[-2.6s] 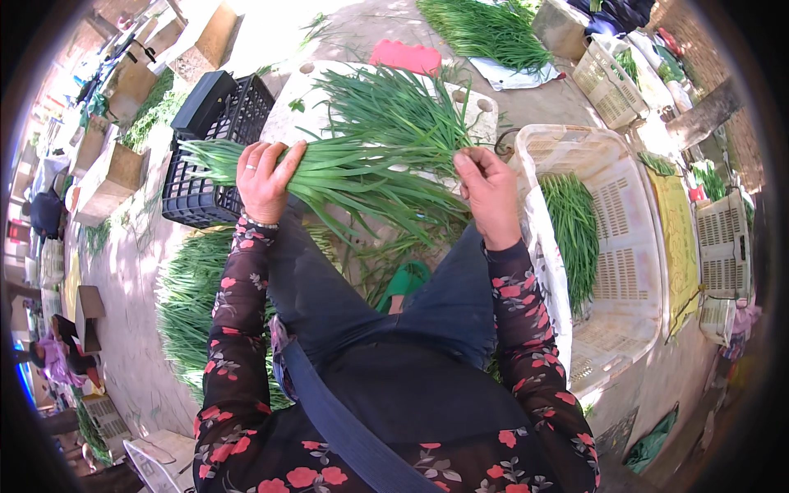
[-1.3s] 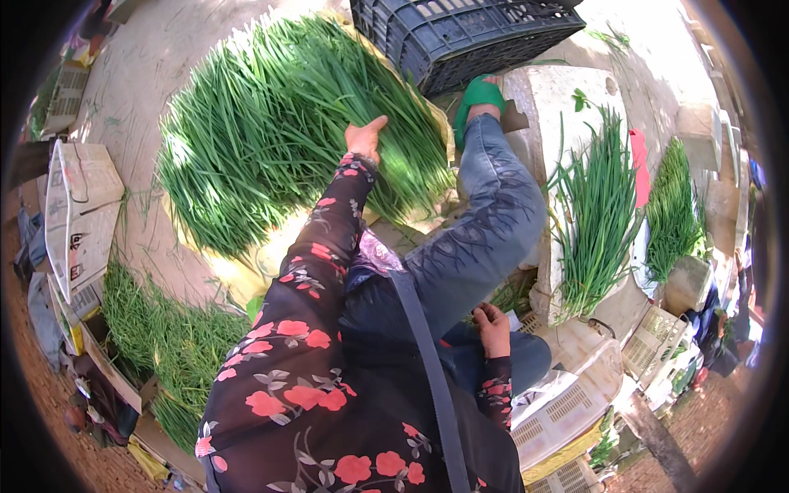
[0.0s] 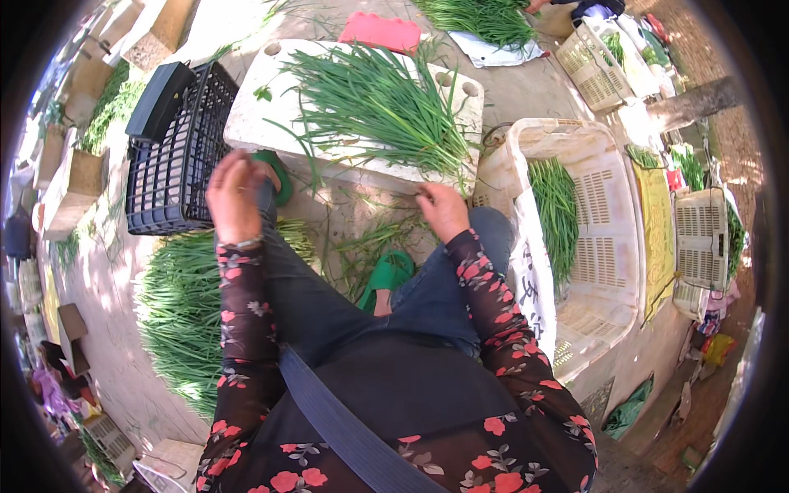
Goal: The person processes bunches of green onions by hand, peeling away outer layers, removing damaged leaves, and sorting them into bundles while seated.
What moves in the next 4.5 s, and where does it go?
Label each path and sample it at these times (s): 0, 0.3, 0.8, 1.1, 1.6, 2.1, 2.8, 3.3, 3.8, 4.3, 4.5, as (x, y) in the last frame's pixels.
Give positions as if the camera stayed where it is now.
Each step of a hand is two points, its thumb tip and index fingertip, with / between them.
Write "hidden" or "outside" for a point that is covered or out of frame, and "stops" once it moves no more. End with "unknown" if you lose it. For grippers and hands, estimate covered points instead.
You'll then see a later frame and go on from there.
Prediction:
handful of green onions with pale stems: hidden hidden hidden hidden hidden (385, 124) (368, 131) (267, 67) (367, 39) (372, 48) (366, 56)
loose fanned bunch of green onions: (380, 108) (380, 108) (385, 103) (390, 107) (387, 112) (396, 100) (421, 96) stops
left hand: (239, 163)/(241, 153) (405, 242)/(410, 241) (391, 212)/(395, 214) (421, 158)/(426, 161) (414, 165)/(409, 161) (408, 159)/(404, 159) (365, 159)/(361, 166) (295, 139)/(296, 131) (355, 149)/(355, 128) (314, 166)/(324, 168) (309, 101)/(317, 98)
right hand: (419, 199)/(422, 187) (437, 173)/(452, 156) (434, 168)/(442, 163) (415, 184)/(424, 173) (426, 173)/(441, 145) (418, 171)/(434, 142) (459, 134)/(464, 119) (413, 142)/(424, 118) (359, 31)/(360, 16) (350, 67)/(352, 59) (349, 72)/(351, 62)

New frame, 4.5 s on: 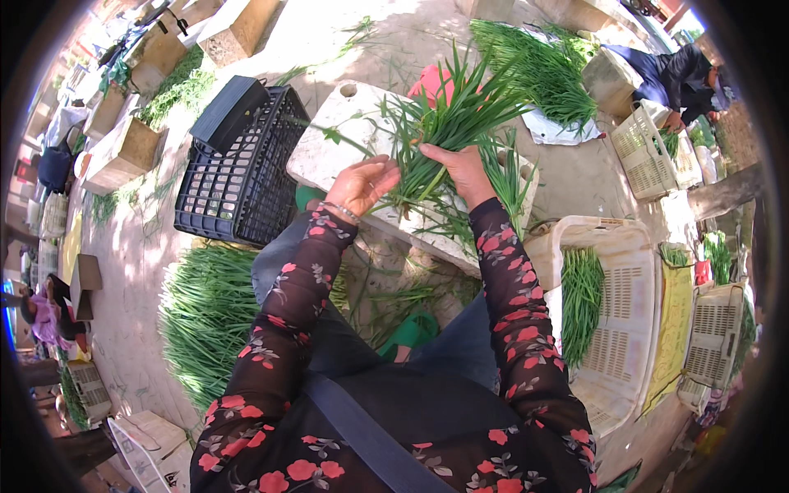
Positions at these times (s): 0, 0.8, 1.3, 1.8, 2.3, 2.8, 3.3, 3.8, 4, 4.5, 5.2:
handful of green onions with pale stems: (441, 133) (420, 264) (400, 234) (419, 247) (420, 253) (408, 258) (414, 264) (407, 259) (405, 267) (423, 271) (424, 253)
left hand: (379, 163)/(387, 159) (393, 222)/(433, 213) (426, 235)/(425, 236) (427, 263)/(415, 230) (422, 262)/(419, 235) (407, 261)/(411, 238) (408, 262)/(418, 237) (407, 253)/(410, 224) (402, 258)/(409, 230) (419, 264)/(430, 240) (432, 280)/(434, 256)
right hand: (423, 147)/(426, 135) (426, 293)/(413, 286) (484, 308)/(482, 287) (476, 243)/(487, 235) (496, 253)/(499, 240) (590, 292)/(579, 289) (488, 266)/(488, 272) (474, 298)/(483, 293) (485, 274)/(484, 280) (524, 276)/(522, 271) (641, 380)/(646, 353)

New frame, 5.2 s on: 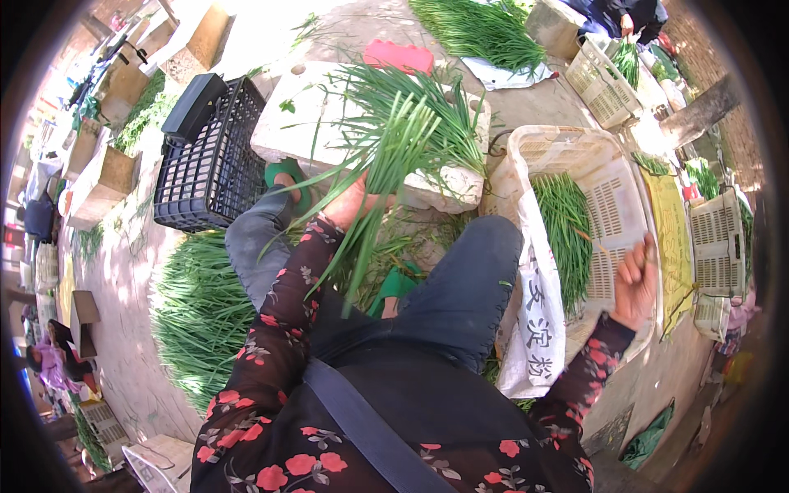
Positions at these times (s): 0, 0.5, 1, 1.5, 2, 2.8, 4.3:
handful of green onions with pale stems: (383, 175) (391, 196) (392, 205) (381, 207) (385, 205) (401, 201) (378, 216)
left hand: (396, 199)/(395, 178) (405, 221)/(415, 203) (414, 242)/(418, 211) (396, 229)/(401, 222) (400, 233)/(407, 216) (416, 229)/(419, 202) (392, 205)/(392, 169)
right hand: (651, 263)/(648, 237) (590, 257)/(595, 255) (441, 181)/(442, 171) (498, 178)/(497, 169) (439, 159)/(440, 149) (440, 162)/(440, 152) (445, 205)/(449, 199)

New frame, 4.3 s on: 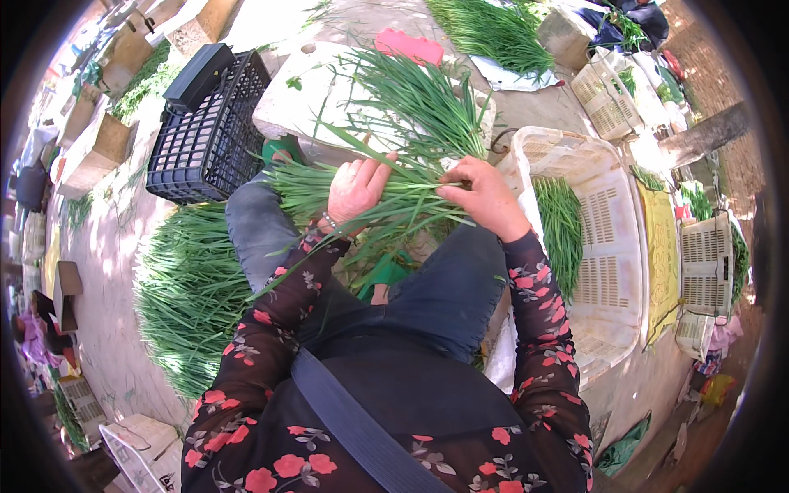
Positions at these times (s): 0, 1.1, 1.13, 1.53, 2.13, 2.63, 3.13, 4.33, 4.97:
handful of green onions with pale stems: (376, 197) (378, 185) (383, 186) (372, 185) (371, 186) (350, 179) (356, 182) (360, 167) (367, 183)
left hand: (391, 187)/(394, 151) (384, 181)/(387, 149) (388, 181)/(392, 149) (380, 184)/(376, 152) (378, 188)/(383, 160) (365, 177)/(363, 149) (370, 182)/(367, 152) (378, 193)/(383, 180) (387, 201)/(390, 194)
right hand: (445, 191)/(449, 185) (480, 183)/(486, 197) (470, 180)/(477, 194) (568, 238)/(551, 235) (515, 206)/(503, 225) (538, 223)/(529, 242) (463, 193)/(459, 208) (430, 216)/(437, 210) (447, 131)/(451, 128)

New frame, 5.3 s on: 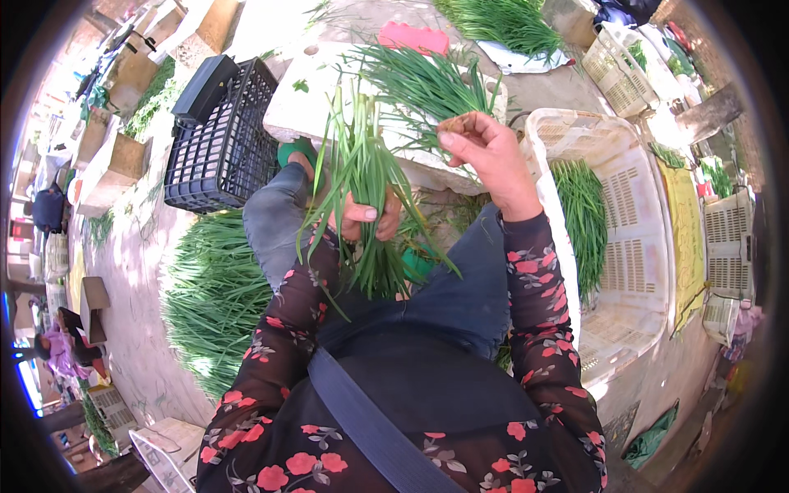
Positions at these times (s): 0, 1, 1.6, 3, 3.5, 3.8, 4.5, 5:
handful of green onions with pale stems: (366, 187) (341, 205) (364, 207) (358, 222) (338, 194) (343, 178) (376, 171) (353, 167)
left hand: (370, 214)/(388, 208) (322, 236)/(346, 262) (344, 212)/(387, 230) (351, 230)/(395, 191) (319, 151)/(330, 130) (359, 150)/(359, 137) (409, 186)/(411, 173) (384, 172)/(385, 163)
right hand: (446, 132)/(448, 133) (459, 98)/(453, 93) (380, 169)/(379, 161) (448, 307)/(447, 287) (623, 273)/(615, 276) (440, 195)/(438, 189) (411, 74)/(409, 73) (448, 181)/(457, 172)

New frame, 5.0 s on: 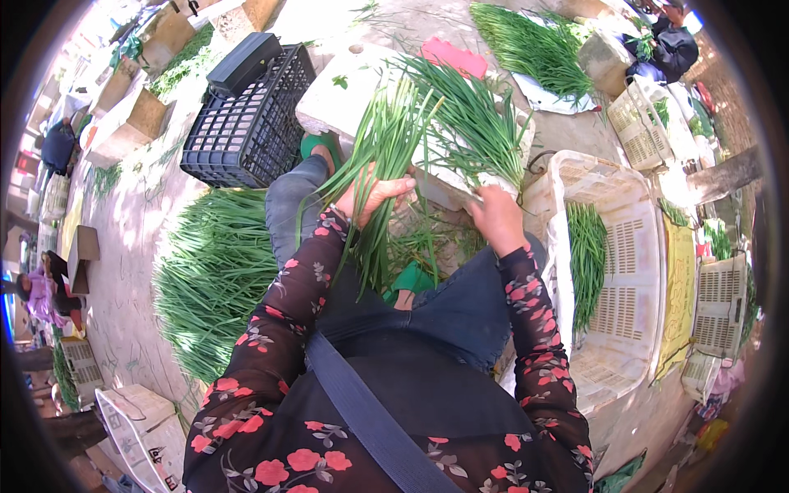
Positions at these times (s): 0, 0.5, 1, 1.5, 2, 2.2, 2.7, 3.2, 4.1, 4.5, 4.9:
handful of green onions with pale stems: (382, 170) (395, 183) (384, 172) (401, 169) (409, 170) (419, 171) (417, 169) (436, 183) (436, 183) (451, 110) (390, 152)
left hand: (413, 181)/(413, 173) (425, 204)/(425, 199) (417, 176)/(413, 179) (427, 201)/(427, 186) (430, 199)/(427, 178) (437, 199)/(435, 178) (421, 184)/(421, 168) (433, 202)/(438, 186) (424, 217)/(420, 179) (352, 152)/(437, 179) (384, 149)/(411, 148)
right hand: (467, 201)/(476, 194) (499, 114)/(499, 130) (473, 135)/(471, 137) (463, 111)/(463, 113) (473, 139)/(472, 136) (532, 115)/(528, 122) (479, 160)/(481, 152) (510, 127)/(511, 119) (477, 113)/(473, 111) (407, 146)/(412, 123) (386, 306)/(385, 289)

